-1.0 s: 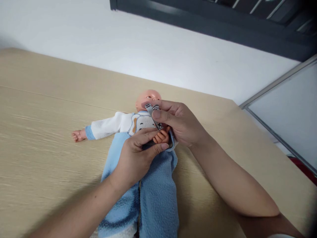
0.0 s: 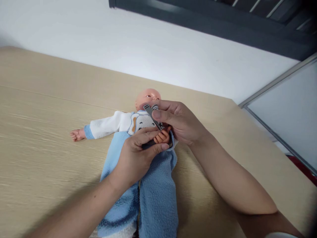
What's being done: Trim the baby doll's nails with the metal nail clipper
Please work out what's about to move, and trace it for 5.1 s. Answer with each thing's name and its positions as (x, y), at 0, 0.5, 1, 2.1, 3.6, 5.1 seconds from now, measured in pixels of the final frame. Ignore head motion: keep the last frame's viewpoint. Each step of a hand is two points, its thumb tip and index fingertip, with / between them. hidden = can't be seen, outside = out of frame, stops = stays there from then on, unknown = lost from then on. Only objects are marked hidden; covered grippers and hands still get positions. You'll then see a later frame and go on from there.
left hand: (170, 144)/(171, 137) (168, 141)/(171, 138) (168, 142)/(172, 140) (166, 137)/(165, 134) (166, 138)/(168, 136) (171, 138)/(169, 141)
right hand: (151, 111)/(140, 108) (150, 110)/(141, 110) (149, 117)/(140, 115) (147, 104)/(141, 98) (146, 105)/(140, 105) (142, 116)/(137, 113)

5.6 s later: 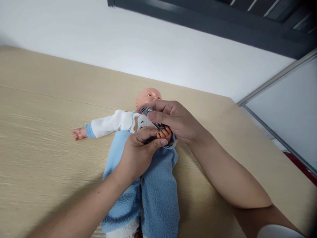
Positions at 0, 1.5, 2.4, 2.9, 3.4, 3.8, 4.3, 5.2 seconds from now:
left hand: (173, 137)/(170, 139) (171, 135)/(169, 134) (171, 135)/(169, 135) (171, 134)/(169, 135) (169, 136)/(168, 137) (171, 138)/(169, 136) (169, 136)/(169, 134) (166, 136)/(162, 146)
right hand: (144, 114)/(138, 112) (140, 118)/(138, 107) (141, 114)/(138, 106) (141, 113)/(139, 106) (141, 114)/(137, 109) (142, 119)/(136, 113) (143, 111)/(138, 108) (135, 118)/(135, 111)

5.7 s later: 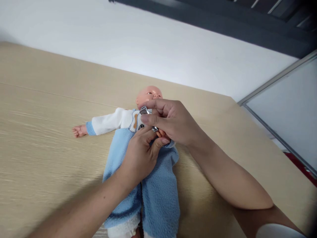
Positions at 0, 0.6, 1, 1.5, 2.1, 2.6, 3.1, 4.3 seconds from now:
metal nail clipper: (146, 114) (147, 114) (146, 115) (160, 110) (182, 137) (184, 138) (125, 95) (125, 116)
baby doll in blue and white outfit: (146, 149) (146, 149) (146, 149) (146, 148) (144, 158) (149, 151) (147, 144) (147, 151)
left hand: (167, 134)/(163, 145) (166, 134)/(162, 145) (167, 134)/(163, 145) (177, 147)/(172, 133) outside (81, 198)/(113, 176) (123, 136)/(114, 131) (120, 140)/(114, 147)
right hand: (137, 116)/(136, 110) (139, 116)/(137, 109) (138, 119)/(136, 111) (155, 102)/(150, 106) (185, 127)/(174, 126) (185, 127)/(174, 126) (121, 80)/(119, 85) (111, 122)/(125, 104)

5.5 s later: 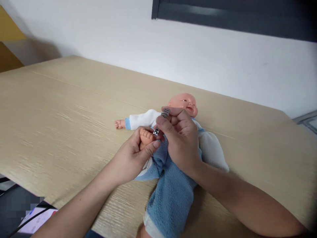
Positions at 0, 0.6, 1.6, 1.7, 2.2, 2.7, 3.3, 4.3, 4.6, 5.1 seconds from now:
left hand: (161, 139)/(150, 144) (162, 138)/(149, 145) (162, 139)/(151, 146) (162, 139)/(151, 145) (161, 139)/(149, 146) (165, 142)/(154, 146) (163, 143)/(153, 146) (165, 144)/(156, 145) (165, 144)/(157, 145) (161, 145)/(156, 150)
right hand: (156, 114)/(164, 111) (155, 116)/(165, 113) (159, 115)/(167, 113) (159, 115)/(167, 113) (160, 116)/(168, 115) (161, 116)/(170, 114) (160, 117)/(169, 114) (161, 117)/(168, 116) (160, 117)/(168, 114) (163, 117)/(171, 114)

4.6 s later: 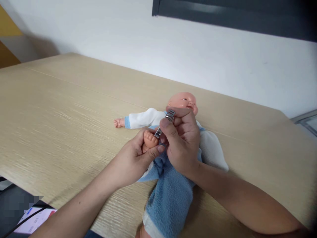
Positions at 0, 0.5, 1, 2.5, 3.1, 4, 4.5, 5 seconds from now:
left hand: (165, 144)/(157, 145) (161, 145)/(156, 150) (168, 147)/(153, 153) (169, 152)/(155, 153) (168, 153)/(157, 153) (172, 160)/(160, 156) (173, 161)/(164, 155) (172, 161)/(164, 155)

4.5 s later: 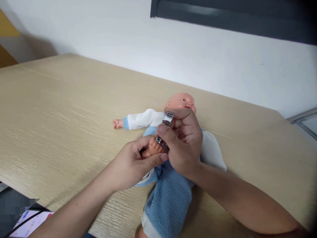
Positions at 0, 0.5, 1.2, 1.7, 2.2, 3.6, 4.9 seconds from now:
left hand: (171, 161)/(162, 155) (170, 161)/(162, 156) (170, 163)/(161, 158) (170, 164)/(162, 158) (171, 164)/(158, 160) (172, 164)/(161, 160) (168, 170)/(168, 156)
right hand: (157, 122)/(167, 116) (158, 122)/(168, 117) (153, 121)/(165, 113) (151, 124)/(165, 115) (153, 123)/(164, 115) (151, 123)/(163, 113) (164, 110)/(168, 107)

